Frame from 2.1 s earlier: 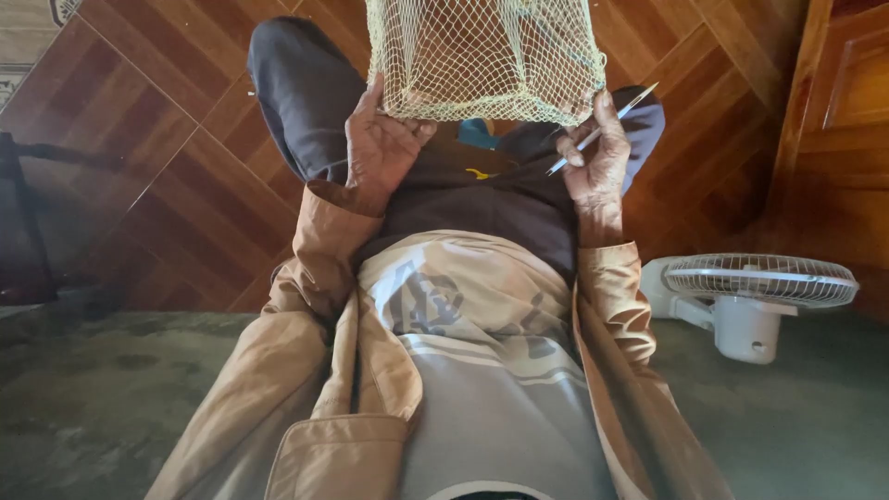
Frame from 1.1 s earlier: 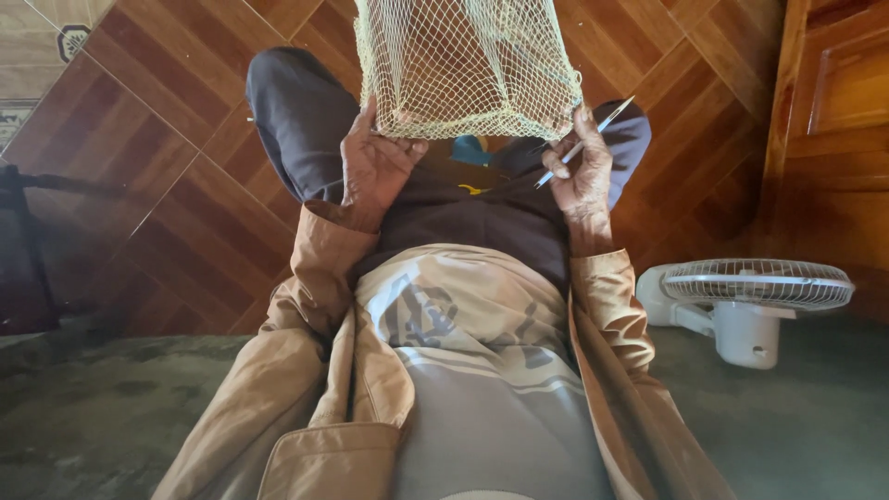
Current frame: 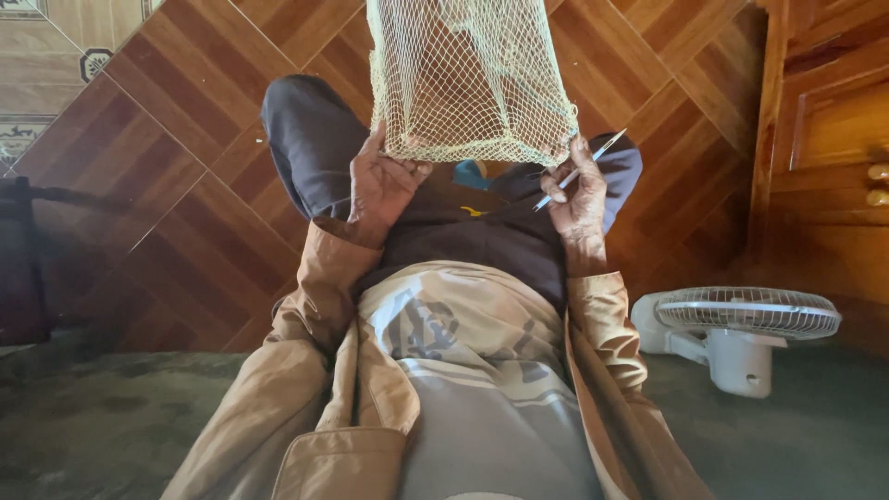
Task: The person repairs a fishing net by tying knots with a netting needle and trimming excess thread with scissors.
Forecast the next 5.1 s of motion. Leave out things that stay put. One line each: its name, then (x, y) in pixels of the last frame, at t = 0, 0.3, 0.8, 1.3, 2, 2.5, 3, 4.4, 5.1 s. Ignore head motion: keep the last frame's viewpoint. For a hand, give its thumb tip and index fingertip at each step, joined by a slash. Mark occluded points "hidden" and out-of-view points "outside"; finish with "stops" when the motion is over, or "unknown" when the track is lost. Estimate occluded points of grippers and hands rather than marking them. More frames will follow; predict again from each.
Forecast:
cream mesh fishing net: (468, 81) (469, 76) (463, 69) (452, 72) (415, 78) (441, 85) (472, 72) (469, 97) (463, 81)
light blue netting needle: (579, 169) (580, 170) (579, 172) (571, 166) (510, 156) (510, 147) (557, 160) (575, 156) (574, 155)
left hand: (380, 119)/(399, 131) (380, 120)/(397, 132) (379, 120)/(398, 132) (378, 129)/(398, 142) (421, 132)/(441, 140) (421, 129)/(443, 133) (408, 104)/(418, 123) (366, 113)/(385, 110) (368, 117)/(386, 110)
right hand: (578, 138)/(577, 135) (579, 138)/(578, 137) (579, 140)/(577, 138) (571, 136)/(569, 138) (495, 122)/(467, 138) (507, 102)/(485, 96) (568, 124)/(542, 115) (590, 125)/(576, 112) (585, 125)/(569, 112)

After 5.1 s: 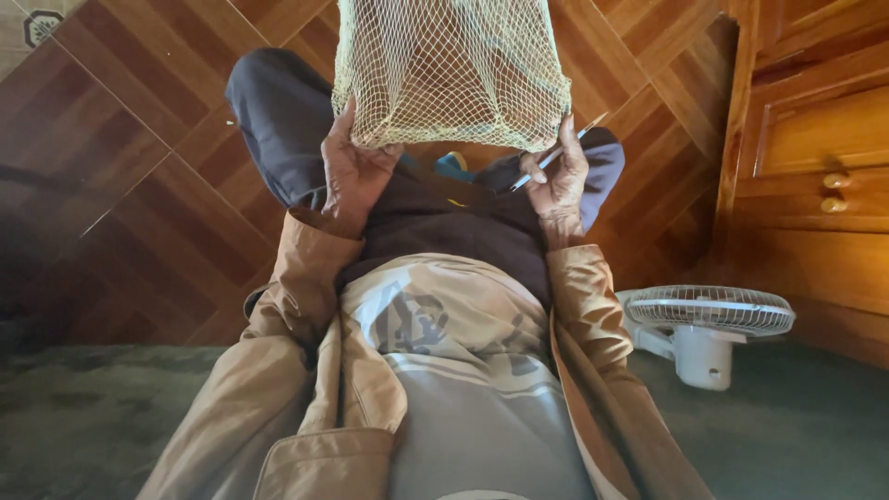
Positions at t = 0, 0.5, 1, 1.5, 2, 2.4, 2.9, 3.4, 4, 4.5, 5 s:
cream mesh fishing net: (450, 72) (448, 70) (453, 79) (449, 82) (449, 84) (451, 89) (452, 83) (447, 72) (436, 51) (401, 25) (425, 26)
light blue netting needle: (558, 151) (557, 154) (558, 151) (556, 149) (558, 149) (558, 149) (558, 148) (555, 145) (545, 142) (483, 152) (530, 150)
left hand: (351, 105)/(370, 98) (353, 97)/(372, 107) (351, 103)/(369, 101) (350, 102)/(369, 96) (350, 104)/(370, 97) (353, 103)/(374, 97) (353, 104)/(372, 95) (350, 102)/(373, 96) (368, 115)/(382, 106) (454, 104)/(456, 126) (440, 110)/(447, 107)
right hand: (569, 122)/(554, 109) (573, 118)/(555, 116) (567, 121)/(555, 107) (565, 121)/(552, 106) (565, 120)/(553, 105) (565, 120)/(550, 103) (566, 120)/(552, 107) (560, 118)/(549, 107) (549, 105)/(535, 110) (481, 104)/(470, 127) (544, 111)/(528, 109)

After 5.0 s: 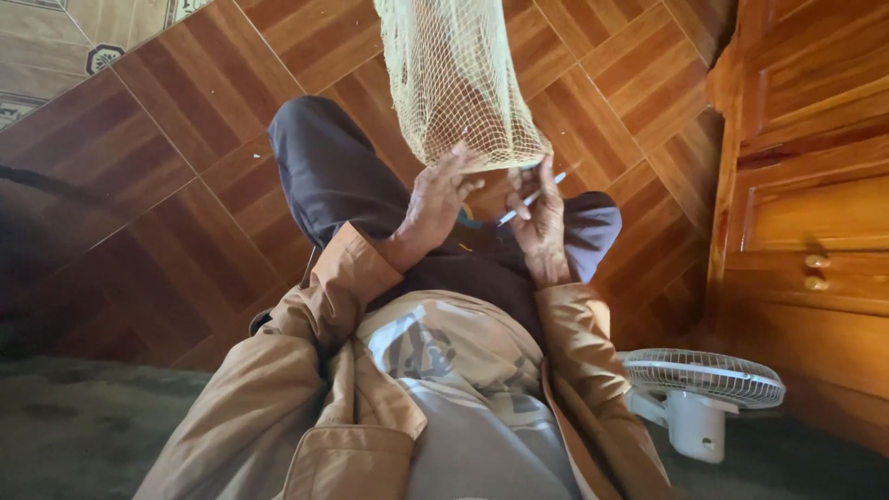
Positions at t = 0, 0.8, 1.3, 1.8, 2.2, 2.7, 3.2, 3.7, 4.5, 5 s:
cream mesh fishing net: (453, 83) (479, 119) (461, 100) (463, 97) (473, 117) (470, 132) (472, 135) (470, 136) (473, 135) (487, 147)
light blue netting needle: (536, 194) (573, 199) (564, 206) (565, 205) (565, 204) (564, 198) (562, 199) (562, 199) (562, 196) (517, 204)
left hand: (460, 153)/(466, 151) (394, 148)/(410, 151) (375, 159)/(386, 154) (380, 150)/(395, 149) (381, 149)/(399, 148) (378, 147)/(395, 140) (378, 149)/(393, 142) (381, 145)/(395, 142) (385, 147)/(401, 141) (473, 163)/(477, 164)
right hand: (550, 162)/(536, 159) (594, 173)/(583, 160) (587, 175)/(567, 169) (584, 177)/(570, 169) (584, 175)/(567, 173) (581, 172)/(562, 159) (582, 173)/(565, 161) (575, 181)/(574, 160) (580, 171)/(564, 162) (524, 172)/(503, 170)

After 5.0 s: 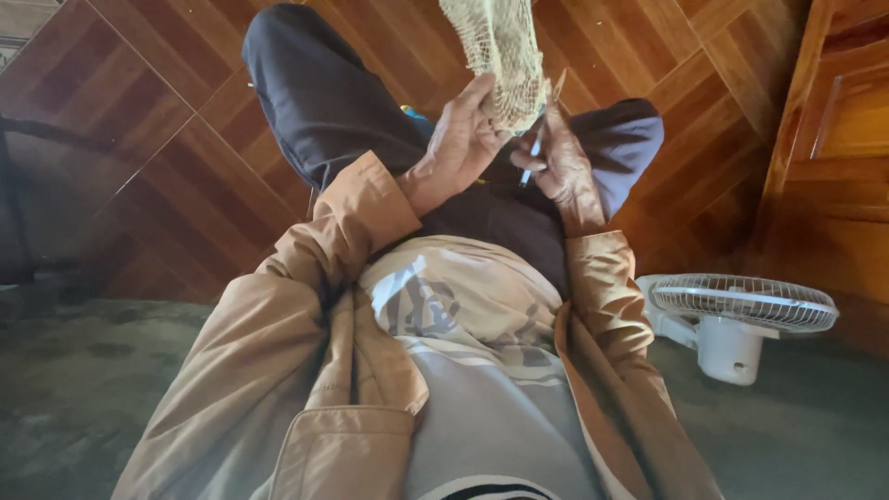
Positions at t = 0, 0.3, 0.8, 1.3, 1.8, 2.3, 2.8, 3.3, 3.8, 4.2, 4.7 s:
cream mesh fishing net: (501, 61) (500, 54) (511, 26) (507, 18) (476, 22) (479, 41) (481, 50) (476, 25) outside outside (477, 23)
light blue netting needle: (539, 133) (551, 123) (599, 126) (607, 141) (601, 139) (601, 133) (602, 131) (598, 133) stops
left hand: (484, 84)/(489, 85) (484, 79)/(495, 70) (457, 55)/(464, 66) outside (354, 69)/(376, 72) (348, 69)/(371, 60) (349, 70)/(368, 55) (352, 61)/(377, 59) (359, 63)/(380, 61) stops
right hand: (548, 92)/(522, 91) (543, 98)/(528, 84) (616, 90)/(587, 92) (634, 112)/(612, 101) (629, 97)/(604, 93) (622, 103)/(603, 85) (621, 99)/(603, 82) (623, 90)/(592, 89) (618, 88)/(596, 86) (612, 94)/(594, 90) (615, 88)/(588, 85)

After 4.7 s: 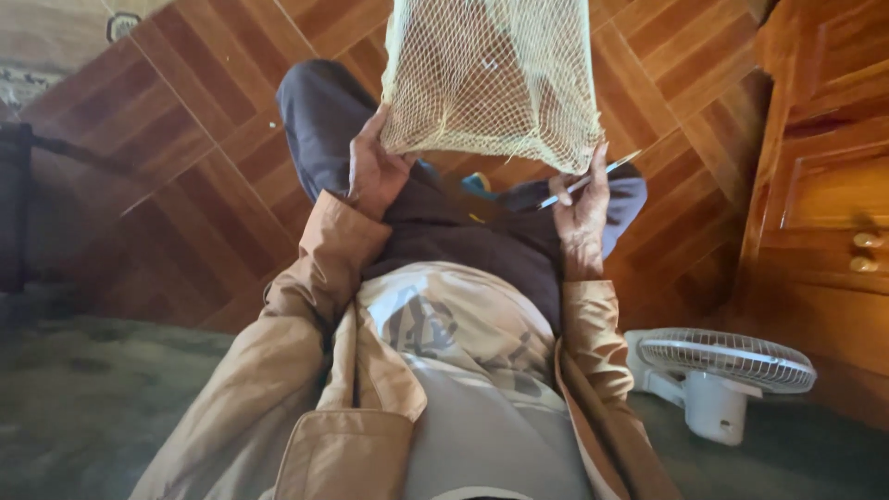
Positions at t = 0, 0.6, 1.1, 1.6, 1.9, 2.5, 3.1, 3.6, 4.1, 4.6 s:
cream mesh fishing net: (490, 79) (491, 85) (446, 99) (480, 87) (522, 92) (523, 95) (480, 103) (477, 88) (481, 105) (481, 109)
light blue netting needle: (590, 179) (582, 159) (499, 161) (539, 162) (574, 180) (617, 178) (577, 166) stops
left hand: (382, 104)/(401, 106) (400, 123)/(416, 110) (433, 128)/(449, 121) (457, 126)/(461, 130) (470, 90)/(494, 101) (401, 75)/(424, 61) (375, 125)/(400, 109) (374, 118)/(395, 105) stops
right hand: (609, 142)/(585, 138) (595, 123)/(575, 113) (496, 116)/(466, 124) (564, 116)/(525, 113) (597, 144)/(572, 134) (644, 143)/(624, 126) (598, 133)/(577, 145) (591, 138)/(576, 135) (596, 137)/(575, 122) (597, 138)/(579, 137)

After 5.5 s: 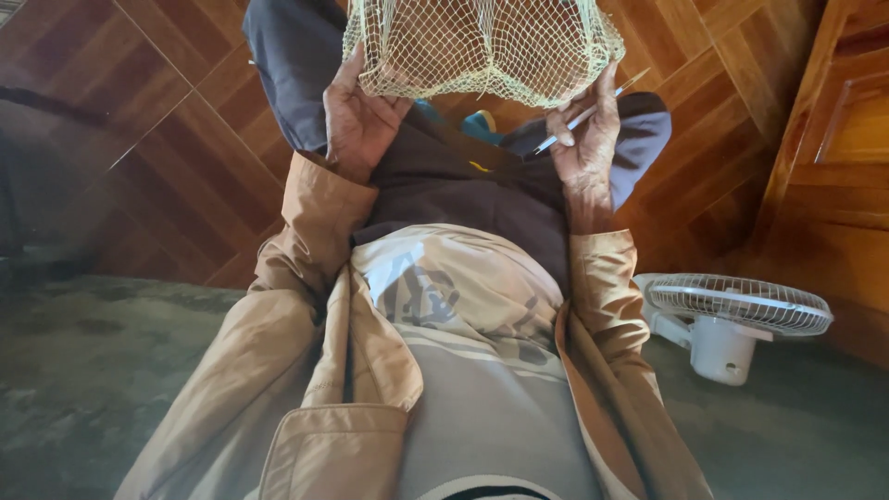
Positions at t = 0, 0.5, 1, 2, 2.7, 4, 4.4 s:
cream mesh fishing net: (479, 50) (479, 47) (476, 25) outside outside outside outside
light blue netting needle: (589, 112) (589, 113) (587, 115) (580, 121) (575, 120) (569, 119) (556, 116)
left hand: (357, 54)/(380, 41) (358, 55)/(380, 42) (362, 55)/(389, 40) (360, 43)/(388, 58) (357, 45)/(386, 57) (384, 63)/(407, 63) (406, 67)/(424, 64)
right hand: (615, 75)/(592, 77) (613, 77)/(590, 76) (610, 72)/(586, 55) (610, 72)/(578, 81) (604, 72)/(573, 82) (583, 71)/(568, 76) (558, 72)/(533, 74)

